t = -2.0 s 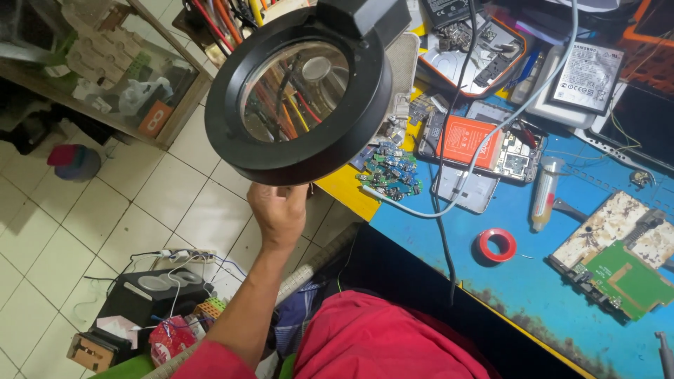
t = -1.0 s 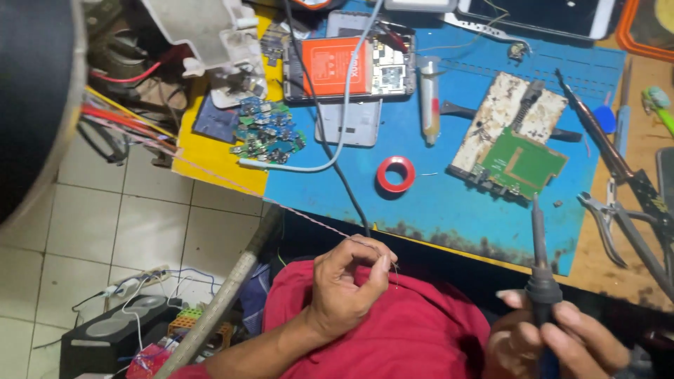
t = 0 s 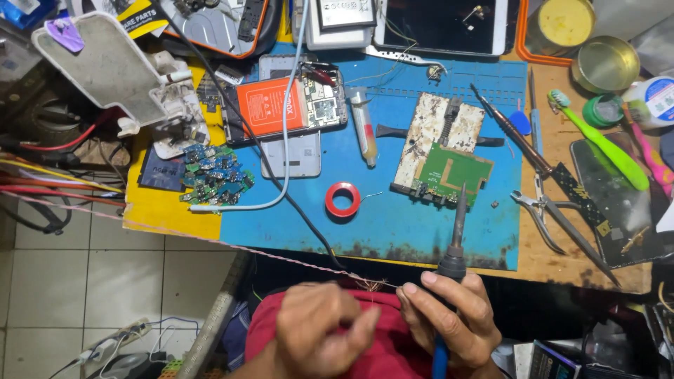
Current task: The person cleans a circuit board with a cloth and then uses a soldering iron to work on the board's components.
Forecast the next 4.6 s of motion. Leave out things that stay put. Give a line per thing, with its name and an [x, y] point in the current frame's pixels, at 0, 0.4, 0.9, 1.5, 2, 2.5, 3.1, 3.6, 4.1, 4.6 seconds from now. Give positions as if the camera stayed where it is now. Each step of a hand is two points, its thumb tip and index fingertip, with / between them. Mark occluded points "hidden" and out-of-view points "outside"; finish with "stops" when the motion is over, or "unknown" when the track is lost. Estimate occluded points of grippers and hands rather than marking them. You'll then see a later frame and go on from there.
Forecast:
blue-handled soldering iron: [452, 265] [484, 255] [512, 250] [497, 268] [518, 267] [532, 266] [493, 286] [491, 276] [484, 275] [481, 275]
thin twisted pink-and-white wire: [211, 241] [234, 215] [232, 192] [229, 188] [206, 240] [230, 235] [252, 186] [263, 175] stops
left hand: [377, 312]/[356, 317] [416, 262]/[412, 252] [403, 214]/[397, 225] [400, 221]/[397, 228] [348, 301]/[342, 308] [371, 280]/[360, 286] [438, 206]/[424, 209] [447, 206]/[432, 205] stops
right hand: [401, 294]/[411, 290] [429, 280]/[441, 275] [485, 283]/[487, 266] [486, 301]/[493, 300] unknown

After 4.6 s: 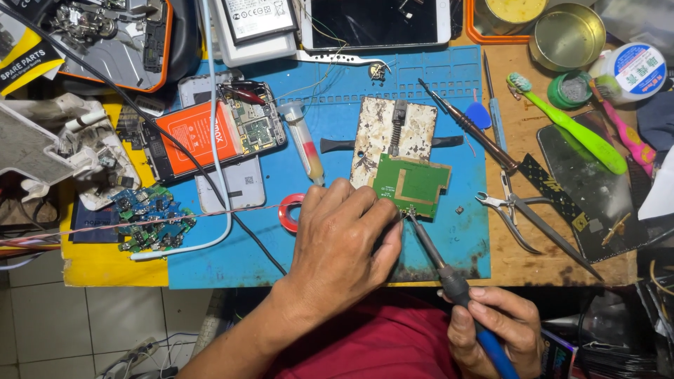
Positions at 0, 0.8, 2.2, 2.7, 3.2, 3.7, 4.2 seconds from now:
blue-handled soldering iron: [454, 285] [457, 283] [467, 293] [462, 286] stops
right hand: [458, 308]/[479, 311] [466, 304]/[486, 308] [473, 318]/[496, 316] [468, 310]/[491, 310] [466, 306]/[487, 309] [464, 308]/[485, 313] [469, 310]/[492, 311]

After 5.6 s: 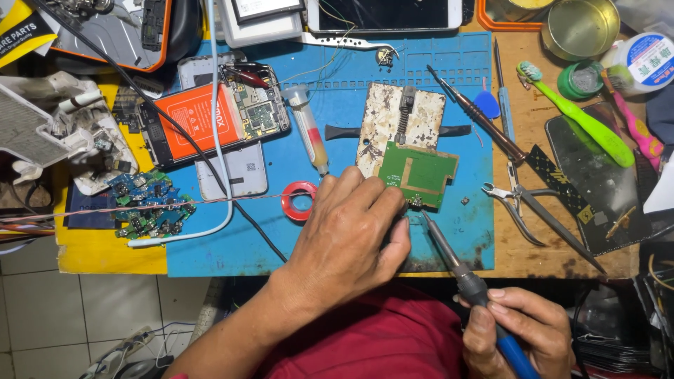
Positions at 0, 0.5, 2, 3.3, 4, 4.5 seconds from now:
right hand: [476, 309]/[497, 310] [475, 299]/[499, 304] [478, 303]/[503, 306] [470, 299]/[493, 298] [478, 300]/[499, 302] [470, 296]/[494, 299]

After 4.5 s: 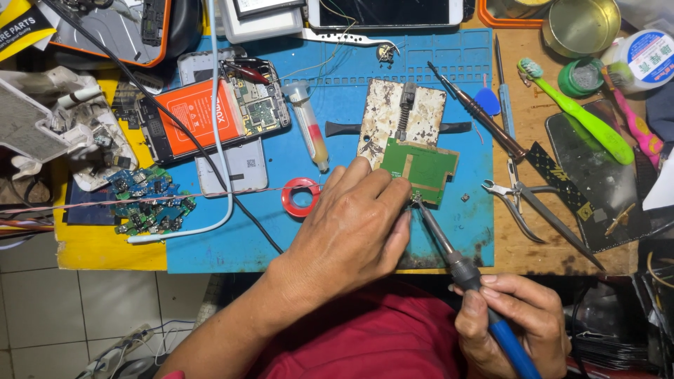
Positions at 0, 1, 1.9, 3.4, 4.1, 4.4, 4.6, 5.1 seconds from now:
right hand: [471, 292]/[495, 296] [474, 298]/[499, 299] [471, 295]/[493, 299] [462, 288]/[483, 299] [461, 291]/[481, 300] [462, 292]/[483, 303] [463, 296]/[486, 303] [458, 294]/[479, 300]

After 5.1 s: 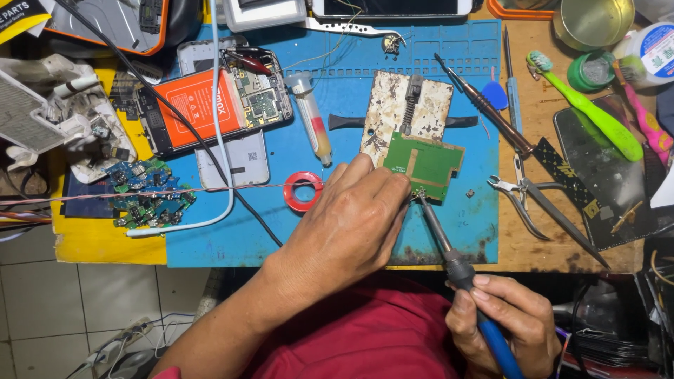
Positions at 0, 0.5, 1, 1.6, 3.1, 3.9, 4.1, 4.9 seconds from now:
right hand: [462, 292]/[483, 298] [453, 289]/[472, 294] [455, 293]/[473, 299] [464, 297]/[488, 307] [460, 291]/[484, 297] [462, 288]/[483, 303] [469, 294]/[492, 309] [468, 289]/[488, 302]

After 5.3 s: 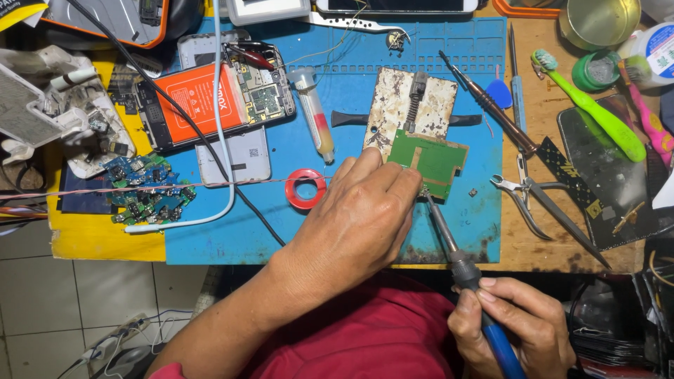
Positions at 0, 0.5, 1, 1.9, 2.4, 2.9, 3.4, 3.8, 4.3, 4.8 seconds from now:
right hand: [467, 286]/[486, 298] [466, 286]/[484, 301] [474, 293]/[493, 309] [464, 291]/[486, 303] [470, 294]/[492, 310] [463, 289]/[483, 301] [463, 288]/[483, 299] [464, 291]/[486, 303] [463, 290]/[483, 301] [463, 294]/[484, 307]

